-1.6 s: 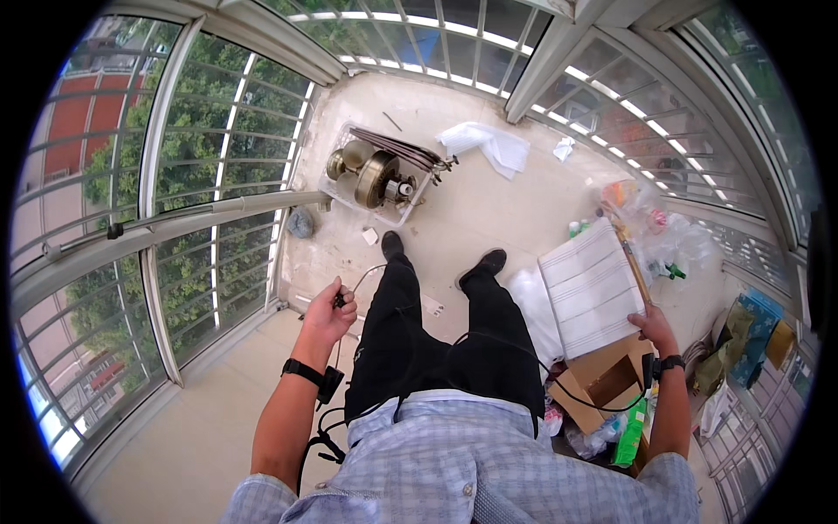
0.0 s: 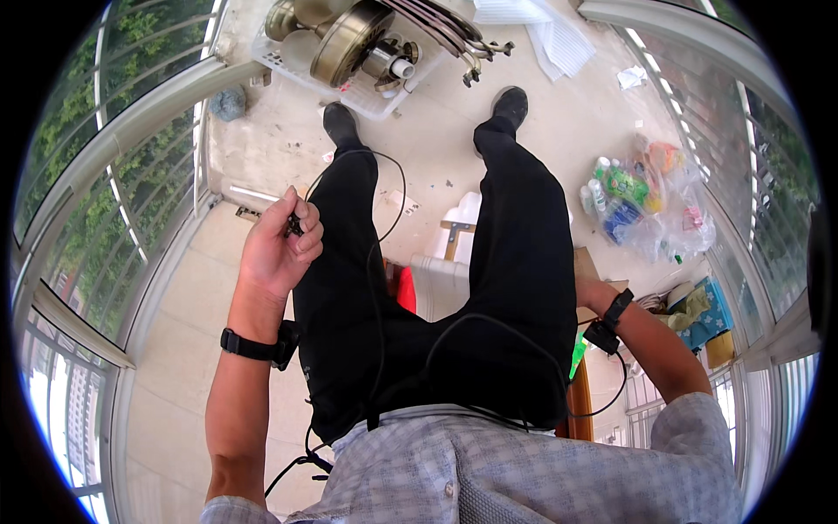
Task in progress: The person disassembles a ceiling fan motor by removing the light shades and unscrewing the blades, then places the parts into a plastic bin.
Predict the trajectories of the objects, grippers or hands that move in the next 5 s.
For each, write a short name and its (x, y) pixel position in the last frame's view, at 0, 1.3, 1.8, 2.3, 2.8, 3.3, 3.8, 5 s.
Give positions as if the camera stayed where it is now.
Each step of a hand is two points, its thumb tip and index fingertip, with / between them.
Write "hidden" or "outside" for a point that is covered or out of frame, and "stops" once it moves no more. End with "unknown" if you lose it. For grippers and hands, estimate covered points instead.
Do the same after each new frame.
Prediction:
wooden folding stool with white striped seat: (443, 272) (356, 249) (398, 201) (402, 187) (408, 181) stops
handful of small dark screws: (293, 225) (304, 78) (375, 87) (381, 95) (394, 99) (459, 90) (441, 84) (454, 90)
single small dark screw: hidden hidden hidden hidden hidden hidden (457, 82) (513, 65)
left hand: (287, 189)/(298, 214) (319, 55)/(318, 75) (398, 72)/(387, 91) (404, 87)/(393, 99) (410, 90)/(412, 101) (458, 77)/(471, 82) (432, 67)/(459, 73) (459, 70)/(470, 82)
right hand: (543, 307)/(535, 292) (409, 281)/(410, 266) (446, 231)/(447, 216) (453, 225)/(454, 213) (525, 189)/(531, 183) (536, 109)/(545, 104) (467, 92)/(469, 86) (514, 69)/(513, 60)

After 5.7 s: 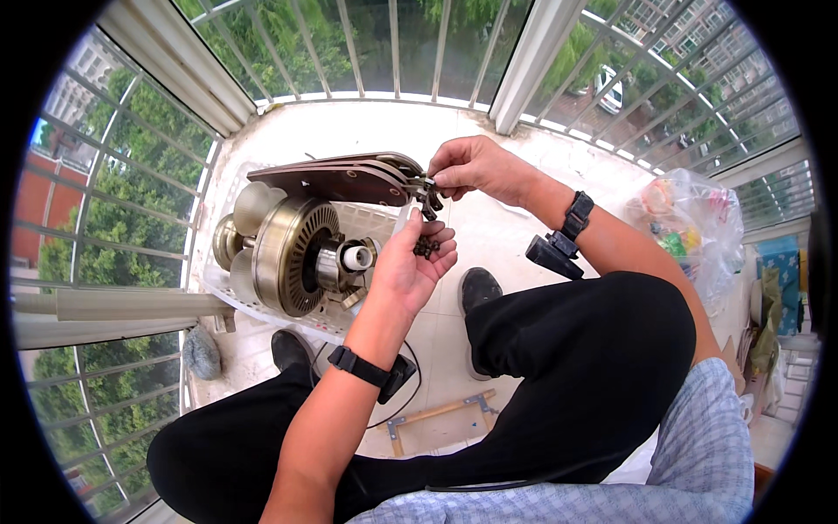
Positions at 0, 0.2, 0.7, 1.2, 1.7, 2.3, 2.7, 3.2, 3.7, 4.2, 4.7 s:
handful of small dark screws: (424, 246) (427, 246) (426, 247) (425, 248) (429, 251) (450, 265) hidden hidden hidden hidden hidden
single small dark screw: (431, 181) (431, 179) (430, 179) (430, 179) (433, 177) (472, 162) (423, 122) hidden hidden hidden hidden
right hand: (439, 179)/(434, 178) (440, 178)/(434, 178) (438, 181)/(430, 181) (436, 176)/(431, 180) (437, 173)/(434, 177) (476, 152)/(474, 150) (425, 113)/(418, 113) (382, 160)/(380, 159) (383, 175)/(378, 170) (395, 186)/(394, 178) (413, 197)/(419, 190)

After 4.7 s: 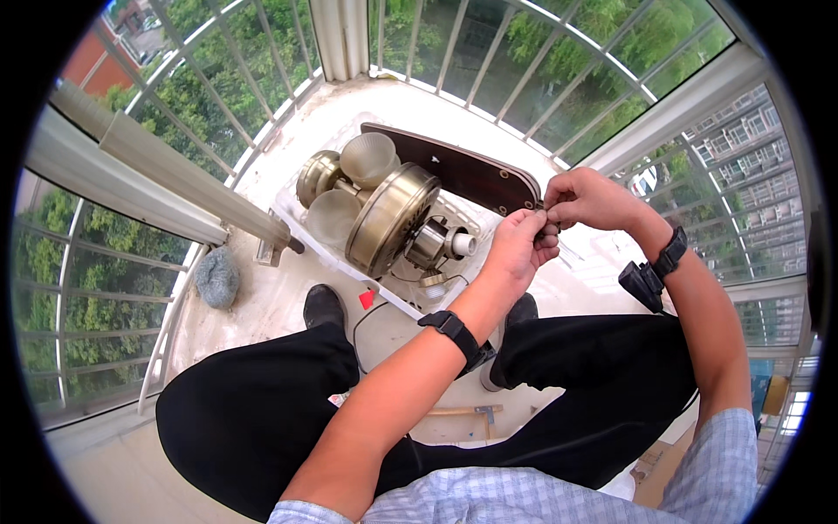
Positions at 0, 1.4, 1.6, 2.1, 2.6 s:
handful of small dark screws: hidden (524, 267) (504, 266) (471, 272) (483, 267)
left hand: (544, 213)/(545, 219) (534, 251)/(537, 261) (521, 246)/(522, 261) (478, 227)/(482, 257) (491, 220)/(495, 252)

